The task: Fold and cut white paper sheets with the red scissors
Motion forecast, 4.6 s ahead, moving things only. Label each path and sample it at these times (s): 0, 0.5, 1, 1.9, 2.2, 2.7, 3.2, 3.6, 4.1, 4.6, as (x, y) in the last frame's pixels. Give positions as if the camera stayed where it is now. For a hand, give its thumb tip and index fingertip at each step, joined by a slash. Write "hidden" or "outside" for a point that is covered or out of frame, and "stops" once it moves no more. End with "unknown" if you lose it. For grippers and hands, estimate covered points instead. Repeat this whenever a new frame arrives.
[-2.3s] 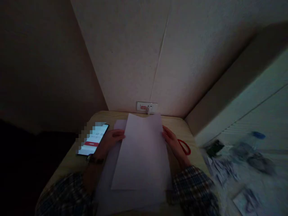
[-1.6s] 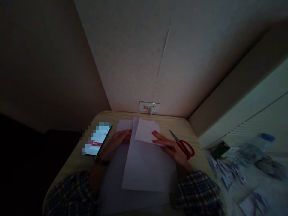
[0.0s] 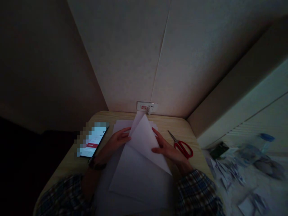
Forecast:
white paper sheet: (142, 158) (143, 157) (142, 159) (145, 165) (147, 165) (146, 166) (147, 168) (145, 170) (144, 172) (145, 173)
left hand: (132, 137)/(133, 128) (131, 136)/(133, 132) (137, 148)/(139, 135) (140, 149)/(143, 142) (140, 151)/(143, 142) (140, 152)/(144, 142) (141, 154)/(145, 144) (139, 155)/(144, 143) (142, 149)/(145, 148) (142, 149)/(147, 149)
right hand: (152, 151)/(152, 128) (156, 156)/(154, 128) (155, 154)/(154, 128) (155, 142)/(155, 128) (155, 144)/(155, 128) (155, 144)/(156, 128) (156, 140)/(155, 131) (157, 141)/(157, 133) (156, 140)/(155, 134) (158, 137)/(156, 133)

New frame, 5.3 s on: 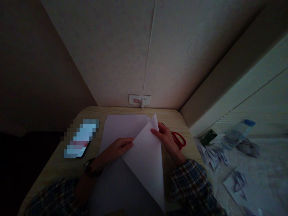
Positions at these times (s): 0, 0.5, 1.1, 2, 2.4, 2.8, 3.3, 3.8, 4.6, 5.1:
white paper sheet: (139, 167) (139, 167) (136, 168) (136, 169) (137, 171) (137, 171) (137, 172) (137, 172) (137, 172) (136, 175)
left hand: (136, 144)/(141, 143) (135, 144)/(140, 143) (133, 144)/(138, 141) (132, 148)/(136, 145) (134, 149)/(135, 150) (133, 150)/(137, 150) (133, 152)/(137, 151) (133, 152)/(138, 151) (133, 152)/(137, 150) (134, 153)/(138, 153)
right hand: (151, 130)/(151, 128) (152, 130)/(151, 129) (153, 127)/(154, 132) (151, 130)/(153, 134) (150, 130)/(154, 135) (151, 130)/(153, 135) (150, 131)/(151, 135) (152, 129)/(153, 132) stops

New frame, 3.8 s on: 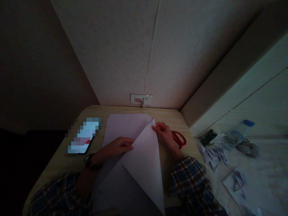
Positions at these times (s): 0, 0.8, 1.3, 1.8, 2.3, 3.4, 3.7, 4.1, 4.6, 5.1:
white paper sheet: (138, 168) (138, 169) (138, 171) (138, 172) (136, 168) (137, 155) (136, 152) (134, 148) (136, 140) (133, 136)
left hand: (135, 149)/(139, 148) (135, 149)/(139, 148) (135, 150)/(139, 150) (137, 152)/(141, 152) (134, 145)/(137, 146) (127, 132)/(130, 131) (127, 131)/(129, 130) (123, 128)/(125, 125) (125, 130)/(128, 128) (123, 128)/(125, 128)

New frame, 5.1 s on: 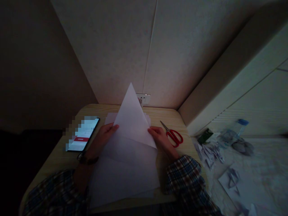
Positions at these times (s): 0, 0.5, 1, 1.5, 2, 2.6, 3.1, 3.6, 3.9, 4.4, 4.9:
white paper sheet: (131, 134) (126, 131) (126, 130) (125, 128) (130, 137) (138, 148) (139, 157) (137, 164) (136, 166) (137, 155) (131, 125)
left hand: (121, 125)/(123, 127) (115, 123)/(118, 123) (113, 123)/(116, 121) (111, 122)/(115, 121) (119, 125)/(123, 126) (129, 134)/(131, 137) (132, 140)/(133, 145) (134, 145)/(132, 152) (134, 147)/(130, 154) (129, 136)/(130, 141) (118, 122)/(118, 127)
right hand: (148, 130)/(147, 135) (147, 130)/(147, 136) (149, 128)/(149, 136) (151, 128)/(151, 133) (151, 132)/(150, 137) (152, 128)/(155, 135) (153, 126)/(152, 132) (158, 123)/(161, 126) (160, 122)/(161, 123) (161, 122)/(154, 125) (155, 125)/(156, 132)

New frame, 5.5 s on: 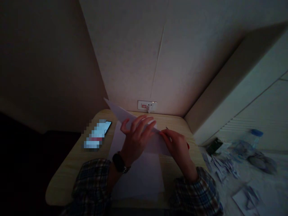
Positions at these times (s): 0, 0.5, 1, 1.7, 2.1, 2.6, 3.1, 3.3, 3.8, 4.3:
white paper sheet: (146, 133) (157, 129) (168, 122) (158, 139) (145, 152) (141, 164) (142, 156) stops
left hand: (152, 131)/(154, 123) (148, 127)/(147, 128) (105, 115)/(105, 117) unknown
right hand: (161, 133)/(159, 137) (183, 135)/(177, 133) (202, 130)/(197, 128) (192, 136)/(191, 139) (172, 156)/(178, 162) (150, 131)/(147, 131) (146, 126)/(148, 130) (145, 127)/(147, 129) (145, 124)/(150, 128) (145, 124)/(150, 129)

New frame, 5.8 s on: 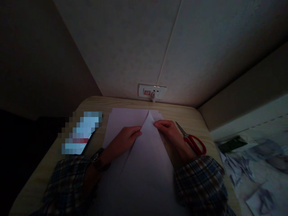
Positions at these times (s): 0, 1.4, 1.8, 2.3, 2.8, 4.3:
left hand: (143, 133)/(145, 139) (144, 133)/(152, 131) (145, 132)/(151, 132) (147, 132)/(150, 135) (146, 133)/(152, 133) (143, 131)/(147, 133)

